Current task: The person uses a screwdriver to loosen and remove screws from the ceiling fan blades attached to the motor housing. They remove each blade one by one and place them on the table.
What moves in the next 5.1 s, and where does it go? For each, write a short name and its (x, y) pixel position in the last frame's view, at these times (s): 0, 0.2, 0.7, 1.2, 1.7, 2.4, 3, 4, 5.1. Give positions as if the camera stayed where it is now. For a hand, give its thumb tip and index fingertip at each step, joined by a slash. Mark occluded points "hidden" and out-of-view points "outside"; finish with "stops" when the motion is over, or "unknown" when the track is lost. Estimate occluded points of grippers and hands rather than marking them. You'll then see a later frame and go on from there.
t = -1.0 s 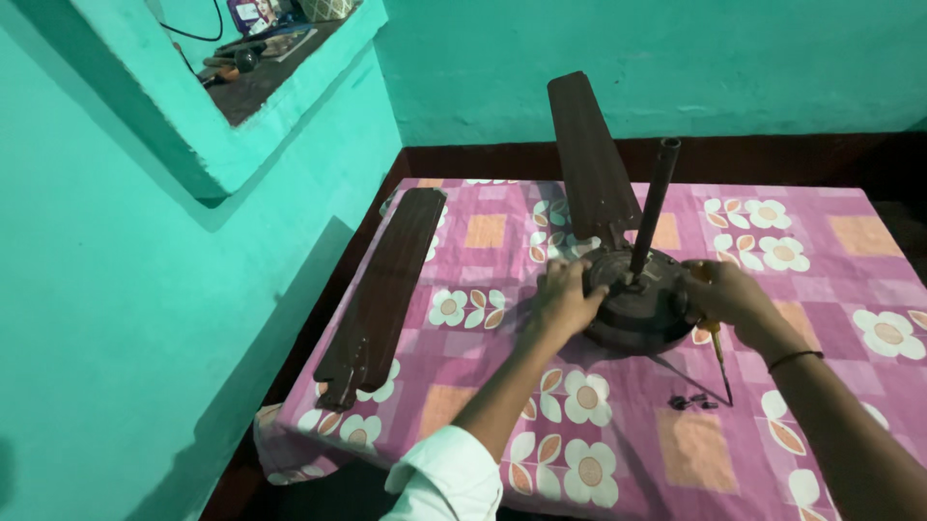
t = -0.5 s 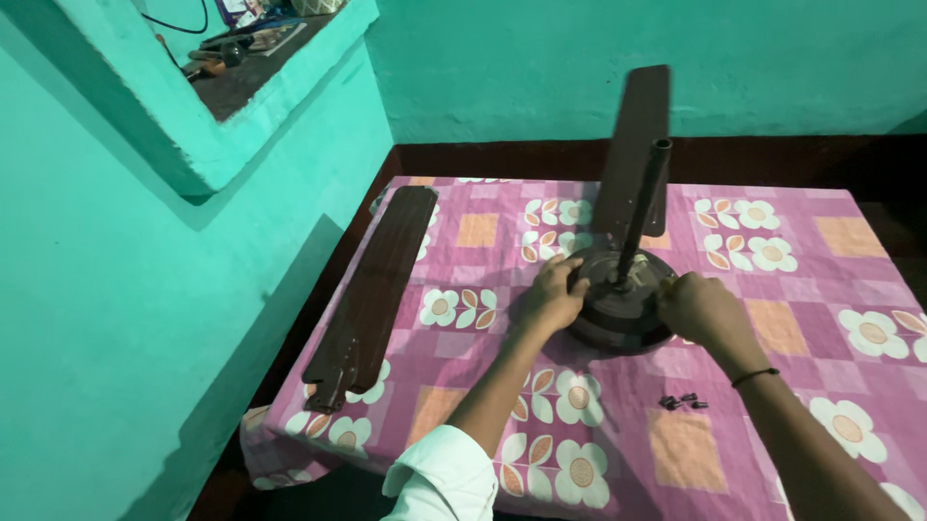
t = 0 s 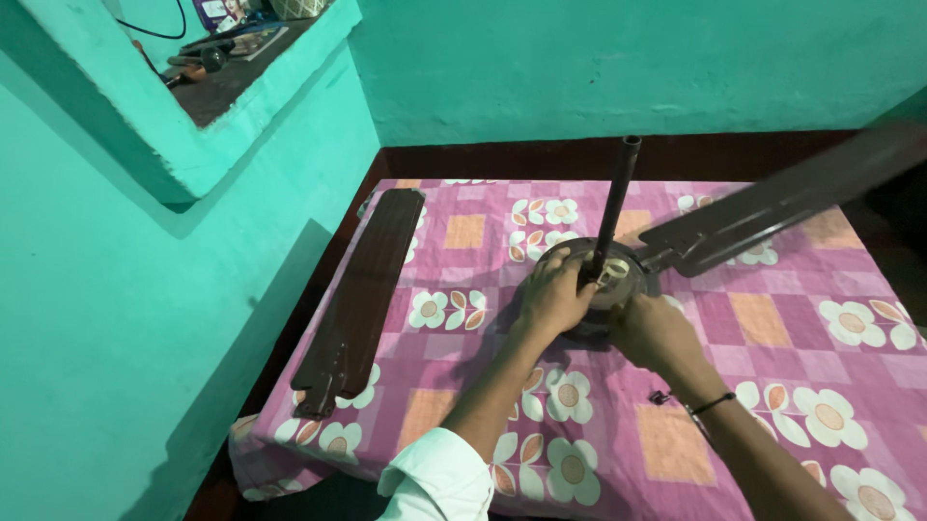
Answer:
yellow-handled screwdriver: (678, 398) (665, 410) (662, 407) (667, 300) (692, 252) (686, 257) (685, 242) (683, 243) (685, 251)
left hand: (592, 287)/(581, 259) (603, 295)/(587, 258) (606, 313)/(580, 251) (599, 323)/(591, 252) (626, 316)/(585, 245) (649, 275)/(652, 262) (680, 241)/(683, 235) (687, 238)/(685, 240) (678, 271)/(669, 272)
right hand: (614, 311)/(629, 333) (593, 327)/(609, 331) (592, 322)/(602, 345) (667, 266)/(673, 299) (701, 220)/(721, 215) (691, 230)/(707, 213) (691, 224)/(695, 206) (692, 220)/(696, 206) (685, 212)/(721, 219)

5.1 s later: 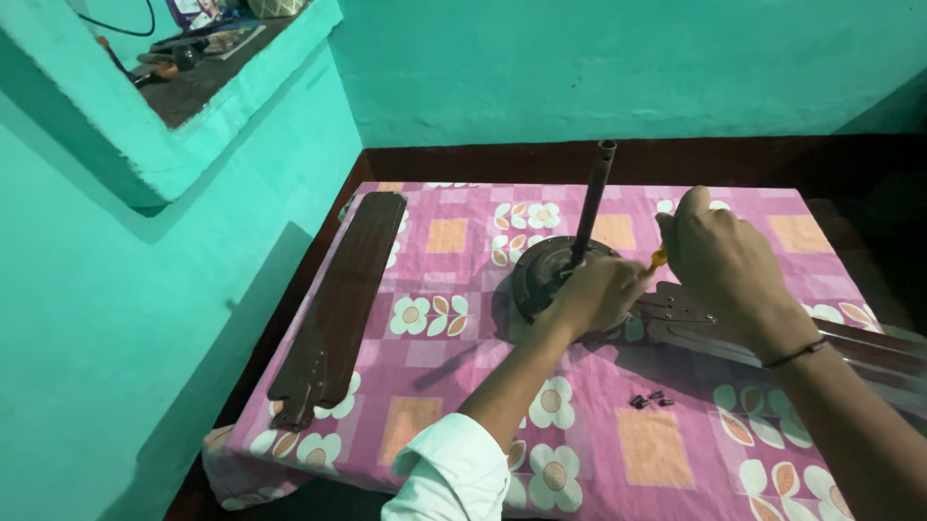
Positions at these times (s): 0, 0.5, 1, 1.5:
left hand: (653, 277)/(645, 279) (639, 289)/(625, 289) (641, 291)/(633, 291) (642, 294)/(634, 293)

